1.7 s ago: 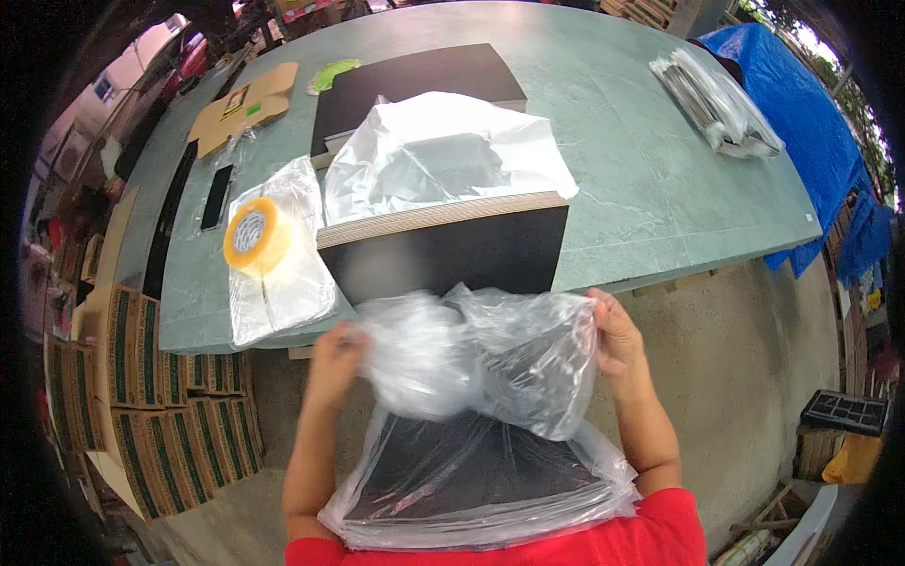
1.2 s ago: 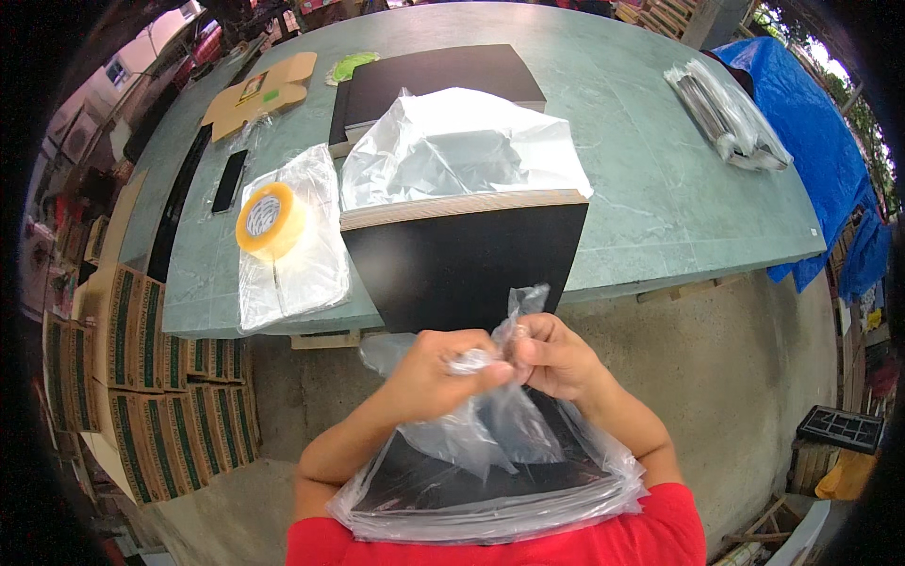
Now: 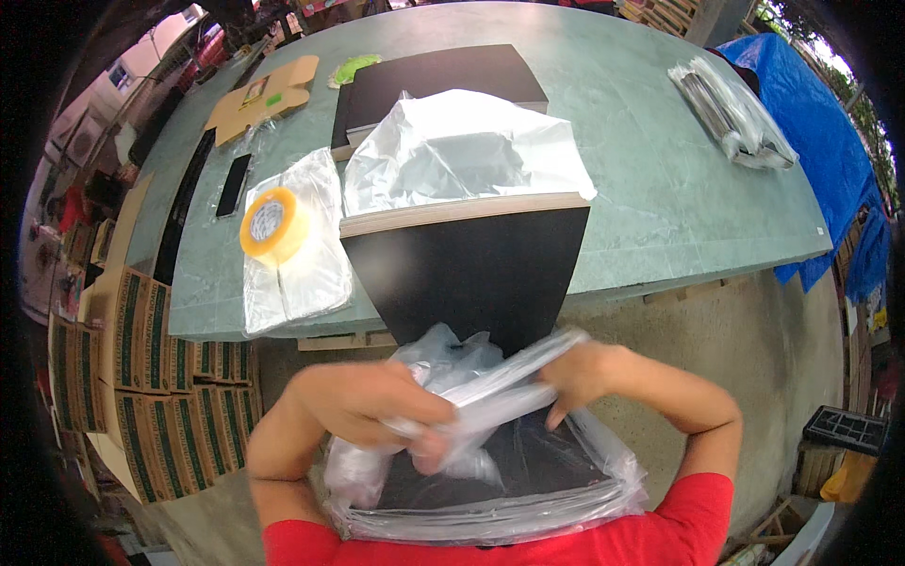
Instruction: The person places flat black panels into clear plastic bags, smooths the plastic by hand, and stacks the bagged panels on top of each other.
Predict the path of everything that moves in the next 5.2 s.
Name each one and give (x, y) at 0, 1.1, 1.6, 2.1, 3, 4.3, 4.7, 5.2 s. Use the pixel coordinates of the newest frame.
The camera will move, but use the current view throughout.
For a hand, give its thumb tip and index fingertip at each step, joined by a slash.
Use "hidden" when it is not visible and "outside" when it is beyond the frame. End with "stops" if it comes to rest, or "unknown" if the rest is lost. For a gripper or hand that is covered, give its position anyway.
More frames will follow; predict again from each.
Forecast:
black panel with white back: (467, 276) (456, 327) (475, 393) (469, 404) (495, 392) (485, 459) stops
clear plastic bag: (488, 393) (458, 328) (476, 386) (461, 394) (488, 395) (485, 459) stops
bunch of clear plastic bags: (431, 368) (345, 389) (346, 435) (317, 461) (384, 411) (442, 366) (449, 365) (433, 370)
left hand: (428, 453)/(433, 450) (317, 333)/(324, 297) (369, 375)/(384, 355) (341, 398)/(356, 353) (427, 370)/(414, 368) (461, 339)/(462, 289) (458, 336)/(455, 304) (457, 333)/(451, 309)
right hand: (553, 419)/(550, 388) (617, 317)/(615, 287) (566, 373)/(540, 338) (565, 384)/(540, 356) (547, 346)/(549, 344) (519, 361)/(515, 341) (524, 342)/(532, 326) (535, 333)/(538, 341)

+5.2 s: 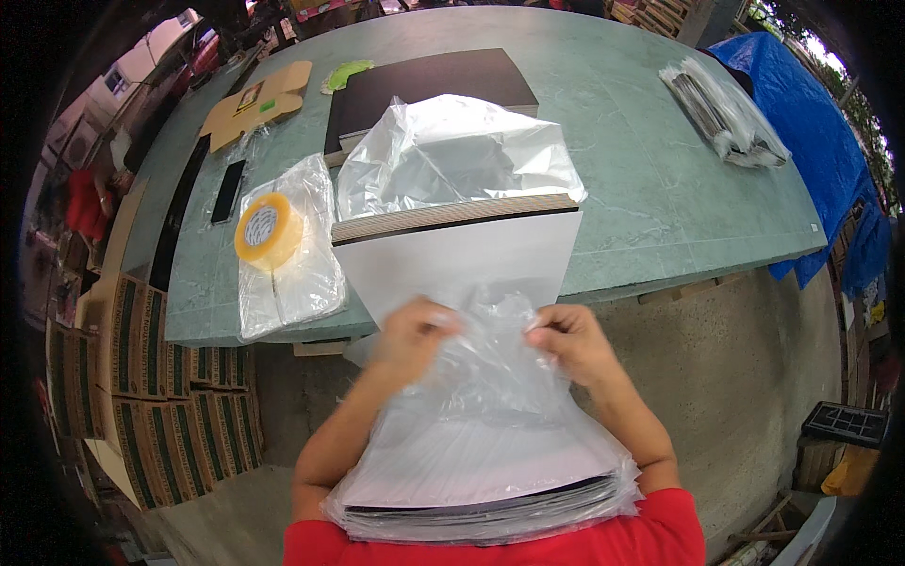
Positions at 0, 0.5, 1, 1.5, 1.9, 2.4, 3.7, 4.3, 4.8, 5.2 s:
black panel with white back: (464, 269) (464, 269) (464, 269) (464, 269) (464, 269) (464, 269) (454, 288) (492, 412) (481, 465) (480, 456)
clear plastic bag: (495, 354) (493, 360) (479, 359) (447, 302) (490, 334) (490, 357) (442, 263) (490, 412) (480, 465) (480, 456)
bunch of clear plastic bags: (431, 368) (389, 356) (381, 378) (352, 341) (304, 334) (343, 342) (348, 356) (368, 368) (366, 389) (399, 368)
left hand: (454, 332)/(449, 309) (509, 360)/(490, 353) (390, 334)/(385, 329) (340, 288)/(317, 279) (482, 334)/(467, 339) (450, 341)/(438, 339) (322, 284)/(324, 239) (401, 377)/(403, 374) (479, 461)/(472, 453) (436, 277)/(447, 293)
right hand: (531, 332)/(534, 340) (508, 333)/(508, 336) (524, 324)/(521, 331) (515, 349)/(517, 350) (522, 328)/(512, 312) (544, 408)/(534, 389) (601, 253)/(575, 201) (549, 360)/(545, 358) (509, 460)/(474, 452) (458, 382)/(455, 381)

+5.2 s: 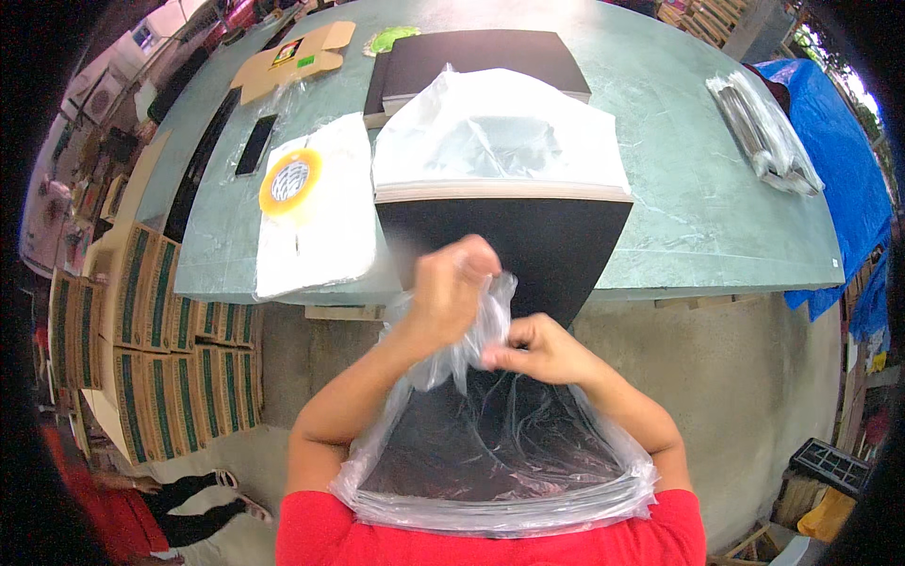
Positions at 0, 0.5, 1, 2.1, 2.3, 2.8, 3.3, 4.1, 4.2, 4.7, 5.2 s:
black panel with white back: (516, 255) (516, 255) (516, 255) (516, 255) (516, 255) (516, 255) (516, 255) (506, 260) (508, 286) (483, 376) (499, 410)
clear plastic bag: (478, 325) (544, 311) (488, 317) (529, 307) (454, 344) (557, 276) (455, 352) (501, 264) (503, 283) (483, 376) (497, 410)
bunch of clear plastic bags: (431, 347) (479, 388) (442, 358) (368, 328) (407, 362) (479, 388) (434, 409) (364, 365) (358, 360) (341, 349) (398, 370)
left hand: (485, 255)/(489, 272) (499, 319)/(489, 316) (435, 296)/(419, 295) (485, 325)/(494, 314) (417, 258)/(429, 262) (432, 277)/(440, 303) (367, 425)/(413, 424) (352, 267)/(383, 200) (345, 288)/(373, 231) (407, 353)/(411, 348) (406, 443)/(420, 445)
right hand: (487, 368)/(482, 365) (595, 286)/(545, 273) (554, 348)/(556, 340) (548, 288)/(538, 293) (523, 425)/(516, 425) (639, 239)/(594, 248) (560, 383)/(581, 351) (647, 261)/(629, 211) (654, 290)/(633, 250) (564, 351)/(557, 351) (523, 472)/(482, 464)

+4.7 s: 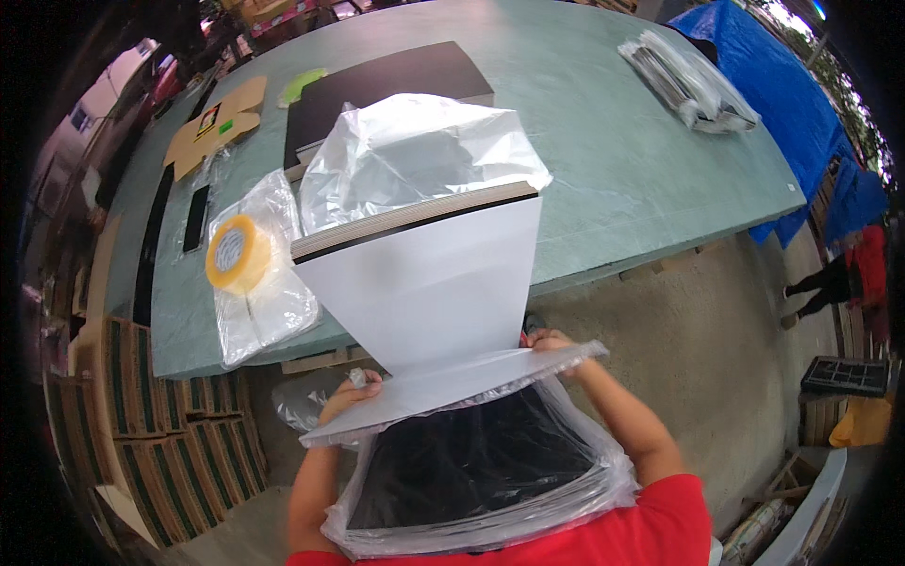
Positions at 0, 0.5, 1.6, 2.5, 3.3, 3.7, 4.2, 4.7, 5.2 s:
black panel with white back: (455, 392) (453, 422) (477, 418) stops
clear plastic bag: (455, 392) (454, 422) (477, 418) stops
bunch of clear plastic bags: (314, 399) (378, 413) (404, 278) (436, 324) (509, 313) (437, 317) (498, 335) (465, 395) (546, 286)
left hand: (375, 389)/(379, 383) (379, 472)/(397, 472) (404, 292)/(407, 296) (390, 300)/(399, 286) (241, 296)/(246, 312) (230, 271)/(228, 276) (359, 303)/(358, 298) (354, 364)/(377, 361) (354, 403)/(373, 389)
right hand: (527, 348)/(522, 350) (496, 476)/(459, 477) (484, 363)/(480, 340) (501, 341)/(494, 306) (505, 328)/(505, 337) (509, 312)/(503, 326) (467, 269)/(465, 300) (470, 404)/(464, 371) (554, 213)/(548, 184)

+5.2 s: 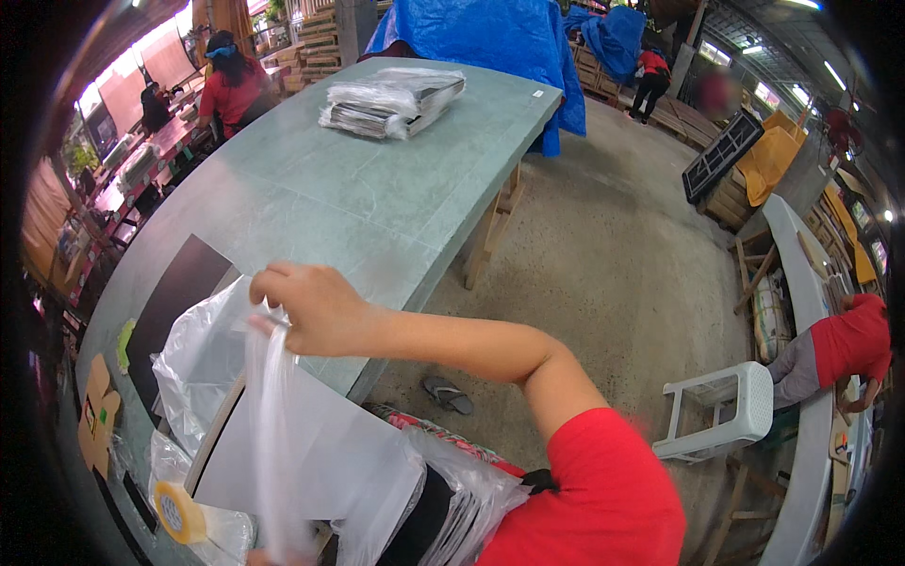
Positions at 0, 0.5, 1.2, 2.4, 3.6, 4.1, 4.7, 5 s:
black panel with white back: (297, 446) (286, 454) (387, 502) (421, 532) (394, 541) stops
bunch of clear plastic bags: (276, 432) (262, 451) (386, 502) (411, 535) (394, 541) stops
bunch of clear plastic bags: hidden hidden hidden (221, 357) (240, 332) (183, 344) (313, 565) (288, 488)
left hand: (298, 562)/(302, 545) (203, 526)/(185, 501) (333, 524)/(332, 519) (374, 531)/(371, 515) (205, 303)/(213, 324) (147, 348)/(132, 343) (301, 547)/(291, 532) (223, 483)/(223, 469)
right hand: (281, 354)/(261, 340) (307, 381)/(268, 371) (396, 423)/(400, 425) (393, 482)/(398, 468) (248, 292)/(256, 307) (318, 506)/(294, 493) (333, 545)/(253, 493) (329, 489)/(314, 480)

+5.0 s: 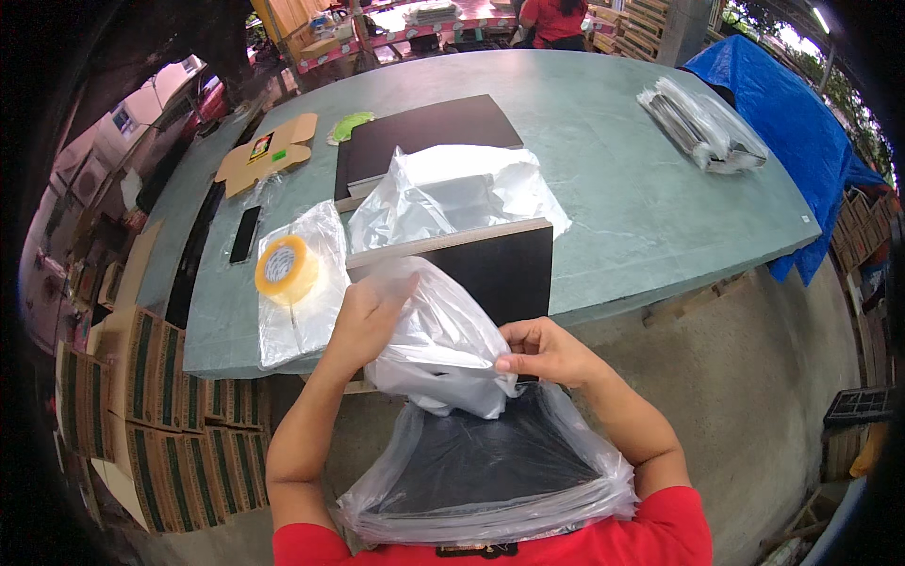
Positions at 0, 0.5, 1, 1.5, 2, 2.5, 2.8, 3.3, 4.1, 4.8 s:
bunch of clear plastic bags: (438, 340) (428, 337) (445, 343) (468, 339) (392, 374) (433, 373) (419, 368) (415, 367) (458, 391) (470, 353)
left hand: (403, 288)/(410, 279) (384, 262)/(384, 250) (462, 309)/(452, 302) (410, 352)/(412, 330) (413, 343)/(408, 345) (256, 383)/(255, 373) (470, 357)/(462, 355) (439, 346)/(433, 350) (439, 336)/(443, 356) (410, 433)/(406, 426)
right hand: (497, 371)/(483, 353) (483, 379)/(474, 365) (480, 338)/(490, 337) (551, 273)/(529, 279) (500, 329)/(499, 333) (568, 325)/(555, 326) (499, 320)/(494, 329) (519, 301)/(519, 313) (515, 419)/(489, 417) (581, 257)/(578, 237)

